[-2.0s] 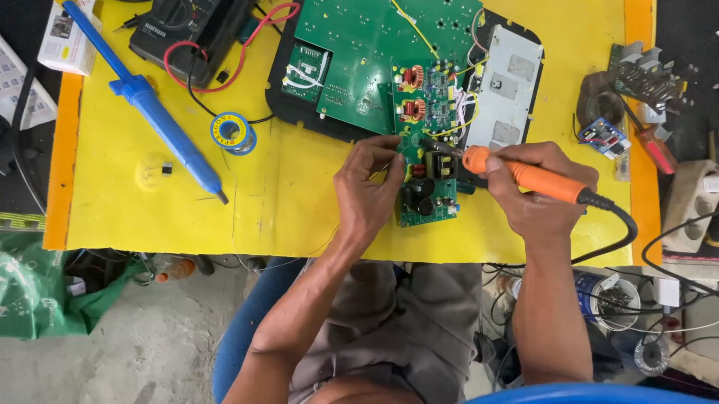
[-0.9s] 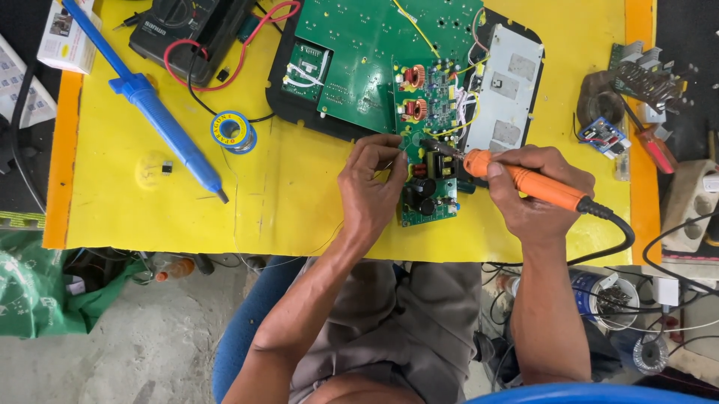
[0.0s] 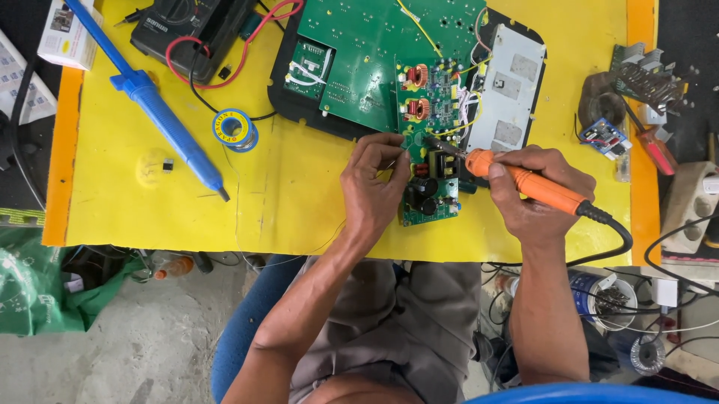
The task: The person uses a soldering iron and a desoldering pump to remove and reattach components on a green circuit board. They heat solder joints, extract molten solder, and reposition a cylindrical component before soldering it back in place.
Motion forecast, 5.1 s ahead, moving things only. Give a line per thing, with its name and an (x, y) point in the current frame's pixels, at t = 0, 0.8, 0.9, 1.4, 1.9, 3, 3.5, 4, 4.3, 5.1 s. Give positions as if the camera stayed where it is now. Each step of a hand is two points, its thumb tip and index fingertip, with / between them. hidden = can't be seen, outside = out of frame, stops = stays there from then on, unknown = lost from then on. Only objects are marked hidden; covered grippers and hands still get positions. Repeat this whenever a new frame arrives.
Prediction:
orange soldering iron: (519, 178) (526, 182) (523, 182) (514, 182) (513, 184) (511, 187) (507, 181) (457, 169) (528, 171) (566, 189)
blue and yellow desoldering pump: (138, 86) (138, 86) (138, 86) (138, 86) (138, 86) (138, 86) (138, 86) (146, 86) (115, 90) (402, 245)
small green circuit board with coils: (429, 144) (429, 143) (429, 144) (429, 143) (430, 143) (429, 144) (433, 143) (434, 143) (462, 150) (515, 162)
thin strand of solder wire: (324, 245) (323, 245) (324, 245) (323, 246) (325, 246) (325, 247) (291, 266) (236, 287) stops
left hand: (405, 156)/(404, 157) (404, 155)/(402, 155) (403, 155)/(401, 156) (404, 155)/(402, 158) (406, 154)/(402, 154) (409, 155)/(407, 159) (379, 189)/(375, 184) (194, 114)/(130, 79) (131, 107)/(128, 102) (402, 264)/(396, 224)
right hand: (498, 166)/(506, 161) (509, 165)/(517, 163) (504, 169)/(513, 165) (495, 170)/(501, 165) (486, 172)/(501, 169) (489, 174)/(496, 170) (479, 191)/(491, 173) (406, 192)/(453, 156) (470, 193)/(530, 160) (529, 197)/(580, 180)

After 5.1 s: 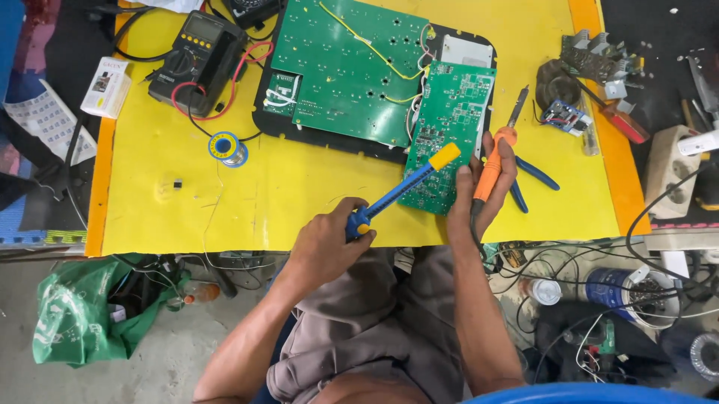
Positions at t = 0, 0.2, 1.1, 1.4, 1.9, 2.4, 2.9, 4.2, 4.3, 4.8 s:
orange soldering iron: (499, 155) (527, 169) (513, 173) (490, 163) (453, 161) (449, 149) (465, 160) (492, 171) stops
blue and yellow desoldering pump: (362, 221) (355, 238) (371, 227) (294, 128) (275, 129) (317, 104) (360, 107) (279, 128) (278, 132) (279, 136)
small green circuit board with coils: (447, 137) (450, 136) (450, 136) (451, 137) (419, 127) (395, 119) (396, 133) (418, 133) stops
left hand: (370, 242)/(364, 209) (355, 261)/(354, 221) (359, 249)/(365, 216) (256, 130)/(312, 93) (241, 128)/(276, 107) (346, 106)/(331, 94) (398, 120)/(378, 107) (249, 147)/(271, 98) (250, 151)/(270, 106) (256, 152)/(275, 115)
right hand: (470, 167)/(509, 145) (493, 179)/(531, 160) (505, 196)/(518, 171) (458, 177)/(486, 157) (406, 182)/(444, 159) (413, 169)/(444, 145) (458, 176)/(476, 148) (492, 174)/(502, 161) stops

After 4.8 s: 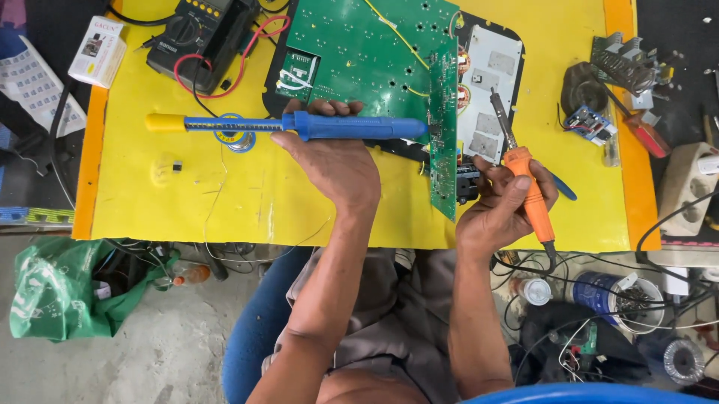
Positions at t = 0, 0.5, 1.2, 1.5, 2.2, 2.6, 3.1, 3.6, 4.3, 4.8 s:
orange soldering iron: (525, 180) (522, 180) (492, 187) (516, 187) (517, 186) (515, 185) (514, 184) (516, 183) (494, 170) (533, 166)
blue and yellow desoldering pump: (300, 125) (305, 125) (293, 140) (295, 140) (299, 139) (299, 139) (299, 140) (299, 140) (306, 141) (316, 162)
small green circuit board with coils: (444, 129) (442, 129) (424, 135) (431, 134) (431, 134) (431, 134) (431, 134) (431, 134) (445, 127) (472, 129)
left hand: (273, 140)/(295, 101) (279, 141)/(303, 103) (264, 149)/(292, 124) (268, 150)/(296, 124) (271, 150)/(297, 124) (271, 150)/(296, 124) (272, 151)/(299, 126) (277, 149)/(300, 128) (287, 150)/(305, 121) (313, 179)/(317, 134)
right hand: (528, 183)/(535, 168) (525, 184)/(535, 169) (485, 191)/(501, 175) (516, 186)/(513, 174) (520, 178)/(511, 172) (518, 178)/(510, 170) (518, 177)/(509, 171) (521, 174)/(508, 168) (441, 181)/(489, 159) (498, 172)/(540, 153)

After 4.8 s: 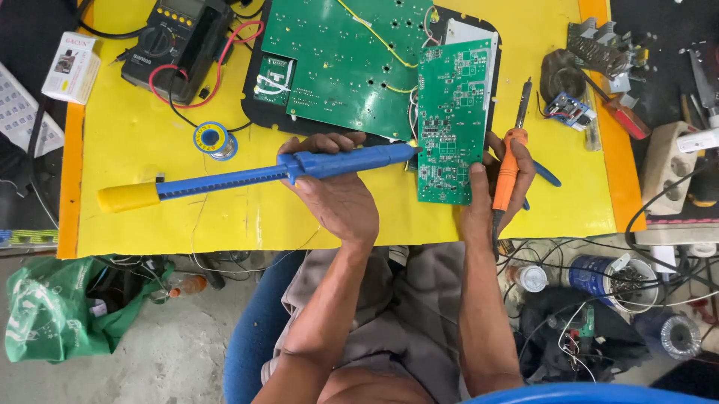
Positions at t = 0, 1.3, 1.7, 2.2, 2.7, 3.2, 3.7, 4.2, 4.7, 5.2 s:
orange soldering iron: (512, 157) (452, 192) (431, 190) (425, 194) (423, 189) (429, 187) (523, 154) (485, 163) (460, 150) (457, 148)
blue and yellow desoldering pump: (294, 167) (357, 154) (341, 154) (342, 148) (341, 152) (306, 147) (377, 231) (396, 220) (242, 61) (292, 89)
small green circuit board with coils: (452, 123) (396, 126) (386, 128) (390, 127) (387, 130) (394, 126) (385, 130) stops
left hand: (293, 184)/(293, 139) (398, 149)/(374, 143) (370, 160)/(355, 147) (374, 156)/(360, 139) (371, 158)/(356, 141) (333, 137)/(321, 128) (370, 237)/(375, 218) (388, 220)/(398, 214) (218, 71)/(257, 38) (285, 117)/(301, 60)
right hand: (479, 165)/(518, 143) (403, 201)/(441, 186) (395, 199)/(420, 183) (393, 204)/(413, 192) (393, 199)/(408, 186) (399, 203)/(415, 185) (528, 190)/(520, 155) (489, 193)/(475, 165) (449, 151)/(451, 144) (447, 145)/(444, 142)

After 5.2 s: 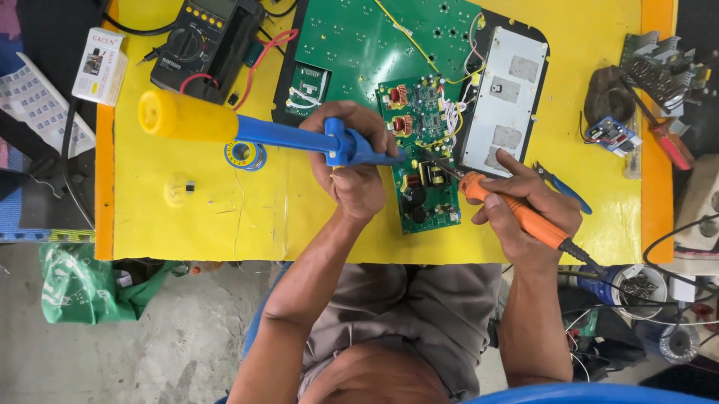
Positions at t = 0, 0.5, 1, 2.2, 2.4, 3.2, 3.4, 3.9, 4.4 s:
orange soldering iron: (499, 200) (484, 190) (482, 180) (486, 178) (486, 180) (468, 189) (473, 197) (467, 201) (571, 201)
blue and yellow desoldering pump: (339, 144) (329, 141) (321, 134) (317, 117) (321, 111) (373, 153) (380, 151) (385, 156) (393, 201)
left hand: (333, 180)/(347, 106) (328, 178)/(336, 103) (317, 170)/(326, 96) (311, 137)/(328, 87) (323, 131)/(327, 89) (394, 162)/(384, 143) (406, 160)/(394, 145) (407, 159)/(395, 141) (426, 214)/(418, 178)
right hand: (489, 196)/(485, 189) (470, 182)/(467, 179) (468, 174)/(465, 171) (473, 178)/(470, 168) (472, 180)/(470, 168) (422, 210)/(464, 184) (425, 214)/(470, 192) (423, 218)/(461, 200) (531, 223)/(575, 200)

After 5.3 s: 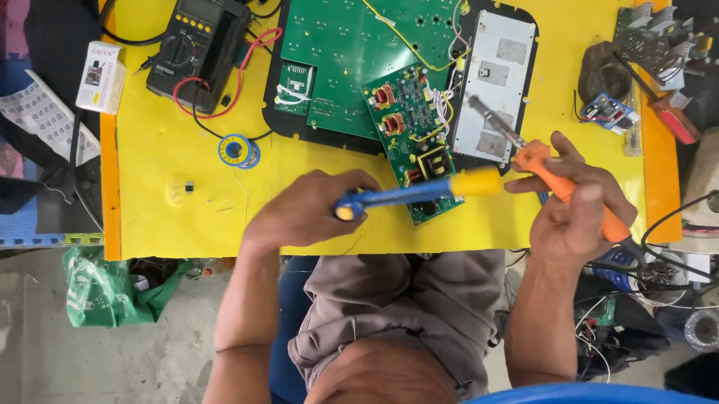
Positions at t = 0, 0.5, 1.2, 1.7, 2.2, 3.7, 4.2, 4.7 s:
orange soldering iron: (550, 174) (487, 183) (488, 183) (486, 184) (487, 183) (489, 184) (488, 184) (513, 197)
blue and yellow desoldering pump: (353, 205) (317, 151) (323, 149) (316, 147) (317, 144) (340, 127) (350, 123) (297, 142)
left hand: (355, 218)/(375, 196) (315, 181)/(318, 112) (316, 184)/(319, 109) (308, 181)/(314, 105) (308, 177)/(312, 103) (341, 152)/(342, 86) (359, 146)/(359, 93) (277, 134)/(299, 98)
right hand: (588, 183)/(551, 175) (483, 173)/(473, 173) (483, 175)/(474, 170) (481, 177)/(471, 172) (483, 177)/(473, 172) (485, 176)/(474, 169) (485, 176)/(475, 171) (512, 190)/(502, 182)

